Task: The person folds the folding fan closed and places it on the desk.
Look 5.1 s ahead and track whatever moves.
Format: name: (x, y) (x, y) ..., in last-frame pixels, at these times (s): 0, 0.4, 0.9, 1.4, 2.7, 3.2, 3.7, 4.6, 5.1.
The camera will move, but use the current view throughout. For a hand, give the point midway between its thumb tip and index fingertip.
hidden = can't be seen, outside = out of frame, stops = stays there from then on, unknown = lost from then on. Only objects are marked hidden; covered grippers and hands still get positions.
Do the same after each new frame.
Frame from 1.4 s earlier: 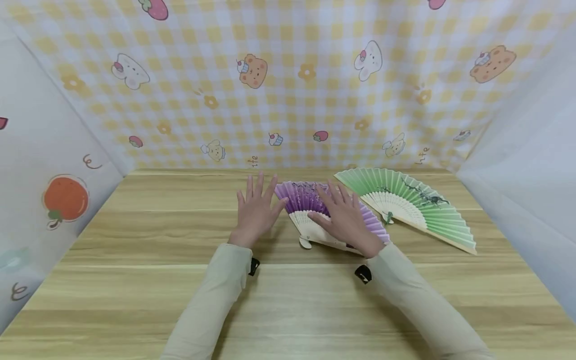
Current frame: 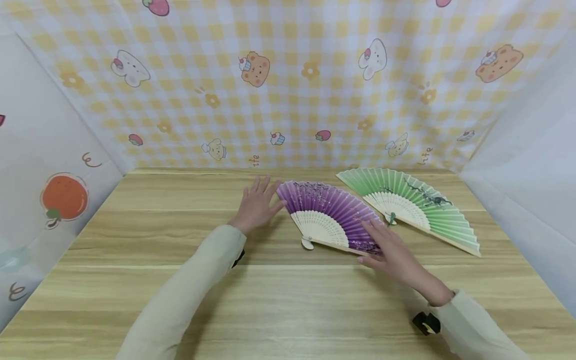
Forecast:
right hand: (358, 242) (370, 248) (385, 248) (392, 247) (392, 249) stops

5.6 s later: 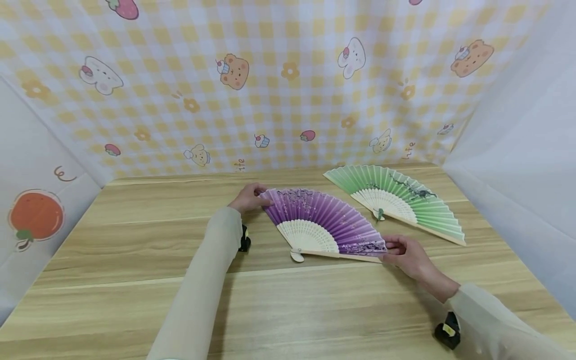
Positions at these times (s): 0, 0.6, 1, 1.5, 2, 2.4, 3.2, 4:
purple folding fan: (319, 220) (317, 221) (316, 221) (316, 222) (315, 221) (313, 222) (312, 224) (309, 227)
left hand: (266, 197) (261, 199) (259, 200) (258, 200) (257, 201) (254, 202) (251, 208) (242, 217)

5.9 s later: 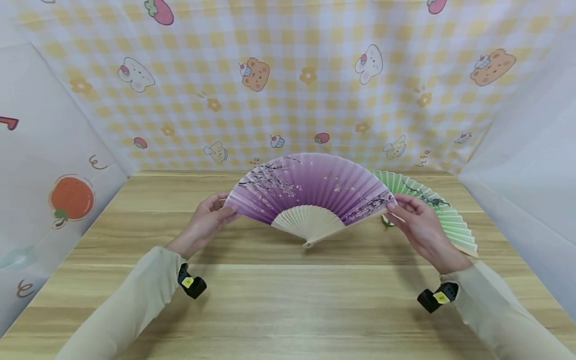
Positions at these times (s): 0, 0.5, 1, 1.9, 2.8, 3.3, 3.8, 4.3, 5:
purple folding fan: (309, 196) (304, 188) (298, 187) (297, 185) (301, 180) (302, 180) (301, 188) (302, 195) (303, 204)
left hand: (231, 204) (220, 199) (214, 196) (214, 193) (211, 194) (212, 194) (215, 194) (219, 196) (225, 197)
right hand: (389, 201) (386, 197) (380, 197) (377, 198) (385, 193) (386, 191) (381, 192) (380, 194) (376, 196)

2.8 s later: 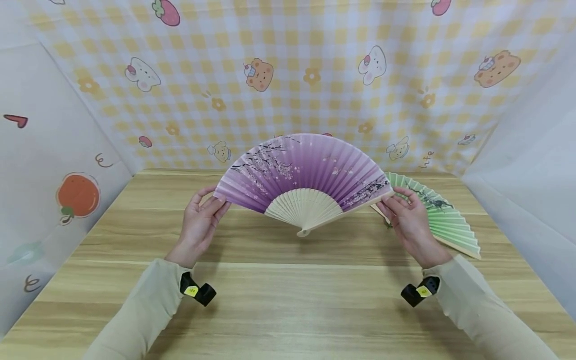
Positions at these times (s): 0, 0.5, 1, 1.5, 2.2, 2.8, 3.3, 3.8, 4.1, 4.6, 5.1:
purple folding fan: (304, 180) (305, 179) (304, 188) (305, 194) (306, 204) (306, 208) (305, 211) (306, 215) (305, 217) stops
left hand: (215, 193) (216, 193) (219, 193) (223, 195) (229, 196) (234, 196) (235, 195) (239, 195) (242, 195) (243, 194) (245, 190)
right hand: (388, 194) (388, 192) (384, 193) (382, 194) (379, 197) (376, 198) (374, 199) (370, 202) (367, 203) (363, 204) (361, 203)

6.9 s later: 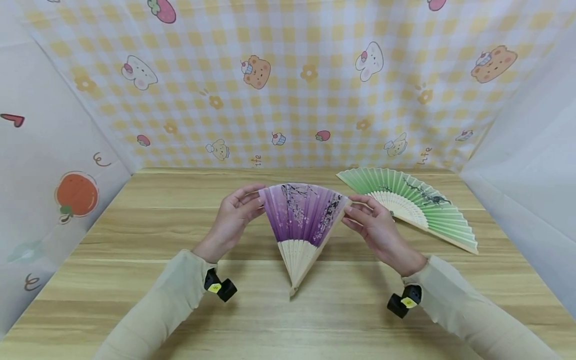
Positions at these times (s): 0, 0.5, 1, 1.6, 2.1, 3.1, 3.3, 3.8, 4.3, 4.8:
purple folding fan: (301, 230) (303, 235) (304, 239) (305, 244) (304, 246) (306, 250) (306, 250) (307, 252) stops
left hand: (259, 194) (266, 197) (270, 200) (275, 204) (277, 206) (282, 207) (283, 207) (284, 210) stops
right hand: (347, 203) (345, 206) (343, 207) (339, 209) (337, 211) unknown

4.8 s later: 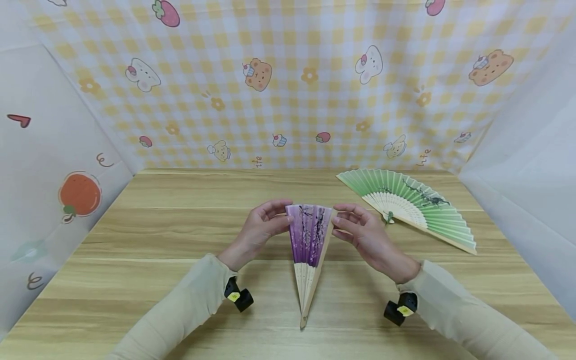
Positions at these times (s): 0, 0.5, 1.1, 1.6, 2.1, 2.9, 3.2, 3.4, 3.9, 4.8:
left hand: (287, 212) (290, 212) (292, 213) (294, 213) (294, 214) (297, 214) stops
right hand: (332, 215) (329, 215) (325, 216) (323, 216) (321, 216) (321, 217) (319, 218) stops

